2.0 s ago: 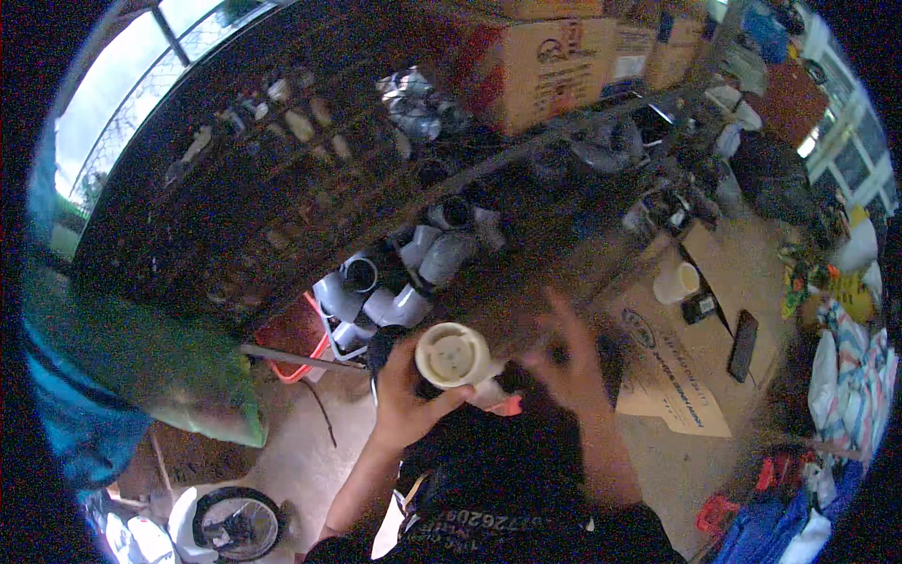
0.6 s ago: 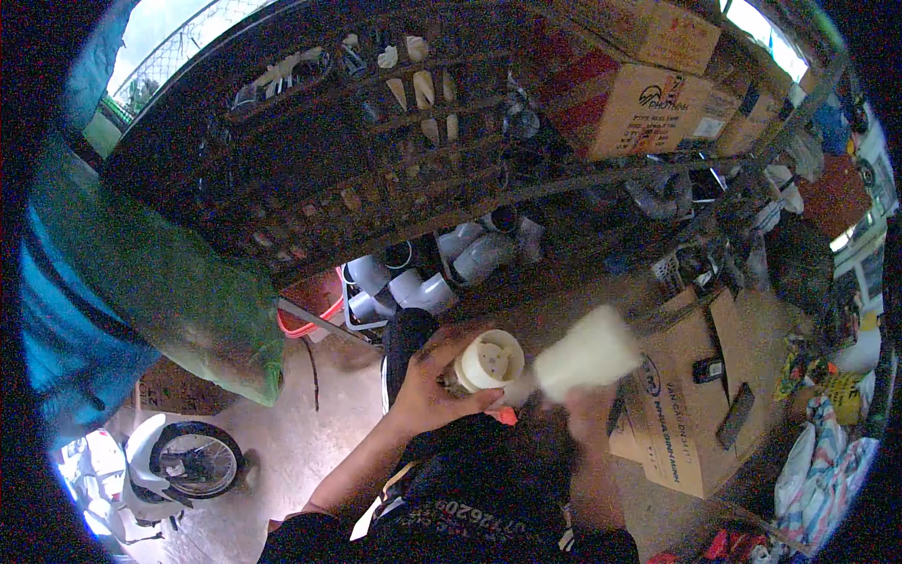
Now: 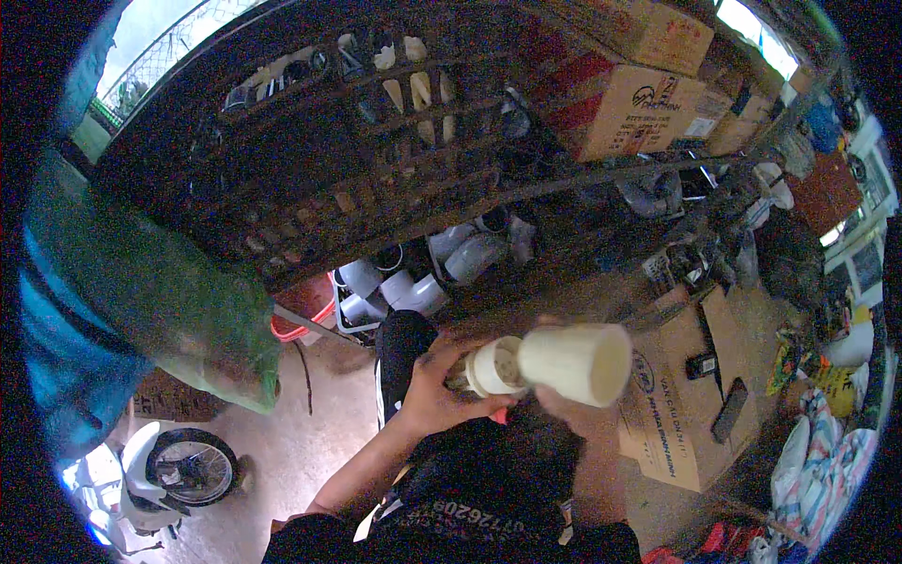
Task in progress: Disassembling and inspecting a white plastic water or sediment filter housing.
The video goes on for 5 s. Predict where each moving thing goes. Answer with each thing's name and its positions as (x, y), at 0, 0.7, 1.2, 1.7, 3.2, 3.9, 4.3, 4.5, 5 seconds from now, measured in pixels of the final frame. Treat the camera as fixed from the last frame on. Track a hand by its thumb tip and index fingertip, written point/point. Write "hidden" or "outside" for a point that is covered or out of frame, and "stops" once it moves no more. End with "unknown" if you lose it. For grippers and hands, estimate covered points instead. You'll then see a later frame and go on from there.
slotted white plastic strainer base: (489, 368) (476, 378) (475, 381) (479, 392) (536, 359) (552, 346) (533, 350) (522, 354) (516, 356)
white plastic filter housing sleeve: (574, 362) (553, 366) (544, 376) (553, 387) (522, 435) (522, 428) (517, 430) stops
left hand: (504, 403)/(485, 342) (508, 419)/(493, 351) (507, 418)/(490, 353) (509, 428)/(501, 366) (516, 371)/(521, 293) (505, 350)/(521, 315) (496, 354)/(510, 323) (489, 347)/(512, 325) (494, 358)/(506, 326)
right hand: (535, 391)/(567, 327) (568, 404)/(586, 338) (578, 391)/(580, 335) (582, 410)/(593, 352) (507, 459)/(496, 395) (506, 456)/(501, 381) (499, 455)/(497, 386) (499, 456)/(498, 386) (500, 456)/(503, 383)

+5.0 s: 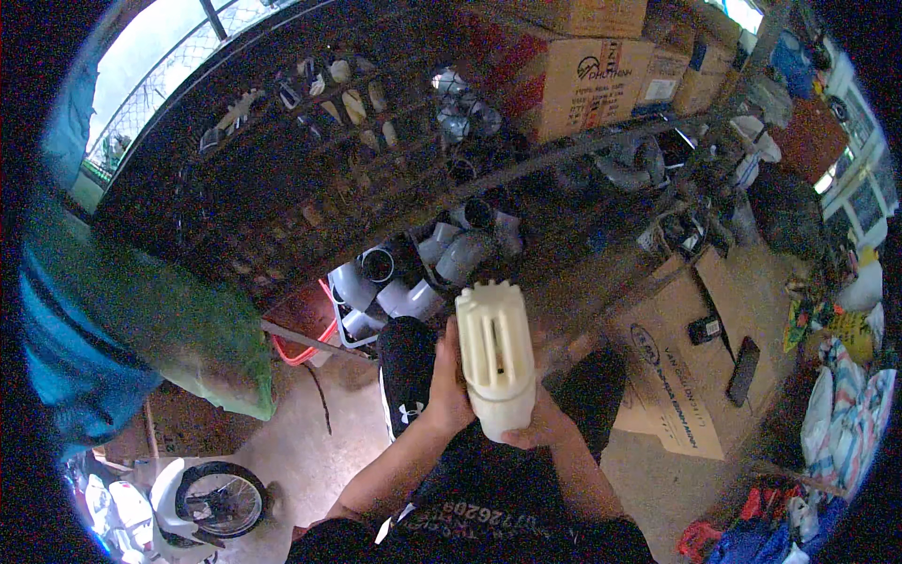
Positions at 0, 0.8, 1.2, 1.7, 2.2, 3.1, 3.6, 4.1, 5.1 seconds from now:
slotted white plastic strainer base: (495, 338) (502, 332) (479, 322) (462, 317) (483, 361) (498, 391) (495, 392) (492, 399) (498, 391)
white plastic filter housing sleeve: (503, 415) (506, 414) (500, 406) (526, 355) (567, 363) (522, 432) (543, 393) (549, 384) (563, 363)
left hand: (469, 342)/(484, 311) (486, 375)/(500, 324) (461, 360)/(504, 327) (470, 328)/(483, 308) (471, 364)/(481, 332) (475, 364)/(521, 365) (482, 369)/(517, 358) (484, 364)/(523, 373) (481, 382)/(505, 349)
right hand: (499, 443)/(496, 369) (506, 444)/(494, 374) (517, 428)/(484, 399) (522, 387)/(550, 347) (568, 392)/(605, 330) (537, 469)/(522, 392) (536, 428)/(560, 352) (545, 411)/(572, 328) (562, 389)/(604, 314)

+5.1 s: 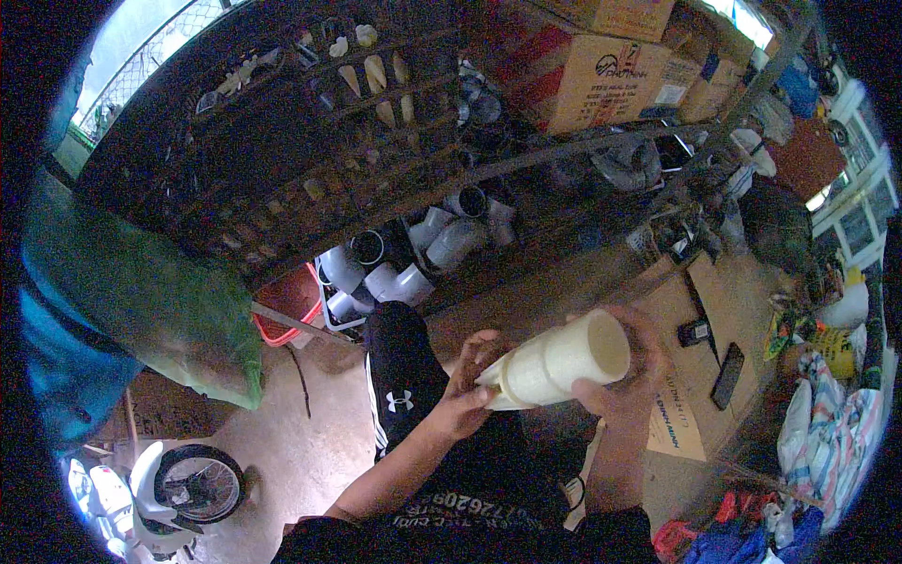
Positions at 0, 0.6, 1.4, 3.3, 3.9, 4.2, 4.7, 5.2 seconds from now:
white plastic filter housing sleeve: (571, 358) (573, 363) (556, 362) (539, 438) (524, 437) (522, 440) (517, 446) (511, 451)
left hand: (484, 375)/(504, 341) (478, 368)/(508, 354) (482, 368)/(511, 355) (472, 358)/(508, 360) (459, 353)/(500, 360) (457, 350)/(492, 356) (461, 357)/(492, 359) (441, 356)/(466, 354)
right hand: (570, 384)/(613, 312) (586, 388)/(628, 314) (564, 392)/(613, 322) (547, 464)/(523, 395) (517, 478)/(525, 407) (517, 479)/(528, 404) (519, 486)/(535, 401) (507, 489)/(522, 402)

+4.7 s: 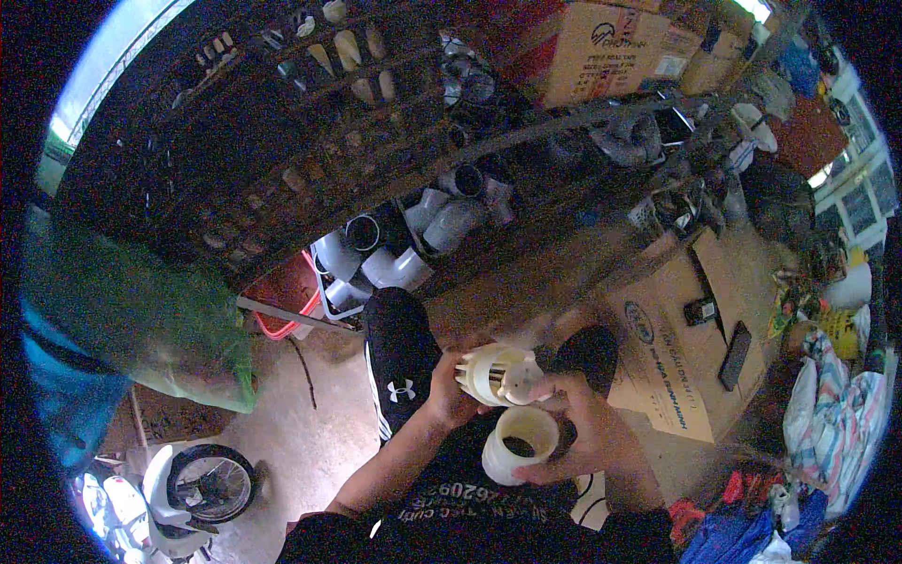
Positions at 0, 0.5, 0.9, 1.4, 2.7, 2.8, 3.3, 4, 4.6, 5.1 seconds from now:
slotted white plastic strainer base: (492, 374) (484, 371) (488, 380) (495, 383) (492, 359) (491, 355) (486, 366) (479, 369) (468, 371) (476, 383)
white plastic filter housing sleeve: (520, 444) (513, 450) (510, 452) (523, 451) (504, 324) stops
left hand: (460, 344)/(494, 345) (440, 344)/(466, 340) (453, 350)/(491, 345) (472, 354)/(503, 355) (461, 342)/(506, 343) (463, 338)/(506, 339) (462, 340)/(500, 348) (449, 337)/(491, 339) (440, 342)/(485, 345) (448, 355)/(489, 348)
right hand: (524, 480)/(539, 390) (512, 483)/(525, 392) (512, 483)/(509, 397) (526, 478)/(512, 392) (528, 345)/(548, 315) (550, 336)/(566, 311) (522, 385)/(520, 368) (501, 397)/(511, 374) (518, 387)/(527, 372) (520, 378)/(528, 319)

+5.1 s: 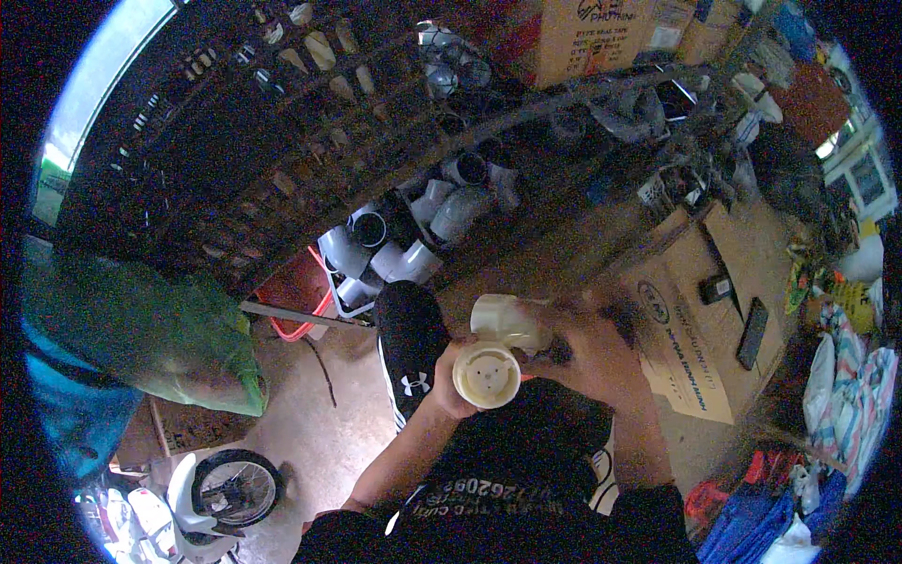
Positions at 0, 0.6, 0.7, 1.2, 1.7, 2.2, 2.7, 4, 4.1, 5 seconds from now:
slotted white plastic strainer base: (486, 375) (510, 343) (502, 331) (493, 323) (473, 322) (486, 325) (493, 328) (490, 331) (491, 333) (493, 339)
white plastic filter housing sleeve: (510, 321) (578, 291) (603, 300) (535, 295) (501, 315) (509, 309) (509, 305) (542, 316) (539, 324) (550, 330)
left hand: (456, 349)/(499, 338) (479, 315)/(519, 315) (473, 302)/(516, 301) (471, 300)/(511, 295) (465, 303)/(503, 291) (473, 297)/(514, 290) (480, 303)/(516, 298) (479, 306)/(517, 305) (481, 308)/(520, 306) (481, 315)/(516, 313)
right hand: (530, 369)/(535, 307) (589, 337)/(610, 279) (612, 343)/(626, 268) (525, 334)/(559, 259) (492, 366)/(530, 264) (508, 359)/(533, 254) (515, 360)/(532, 276) (536, 362)/(577, 254) (539, 363)/(576, 256) (543, 373)/(579, 296)

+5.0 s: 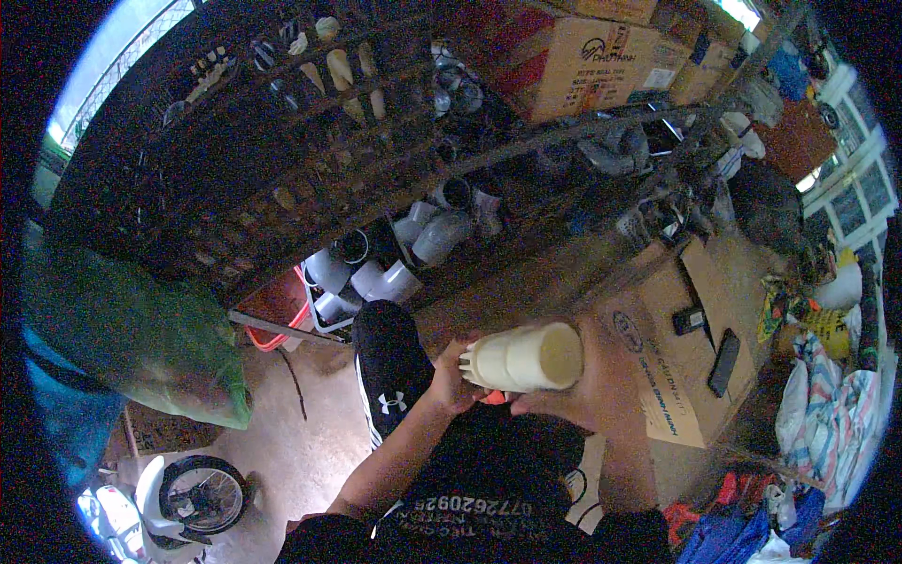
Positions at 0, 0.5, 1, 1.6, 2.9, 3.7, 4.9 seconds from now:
white plastic filter housing sleeve: (536, 357) (519, 367) (523, 372) (524, 365) (521, 345) (517, 364) (525, 352)
left hand: (463, 339)/(497, 339) (468, 342)/(502, 338) (464, 340)/(500, 342) (469, 346)/(502, 345) (443, 330)/(476, 331) (448, 337)/(482, 337) (447, 336)/(469, 335)
right hand: (525, 397)/(562, 326) (528, 427)/(546, 353) (530, 426)/(557, 324) (533, 432)/(550, 332) (535, 413)/(547, 316) (516, 415)/(546, 334) (542, 377)/(572, 324)

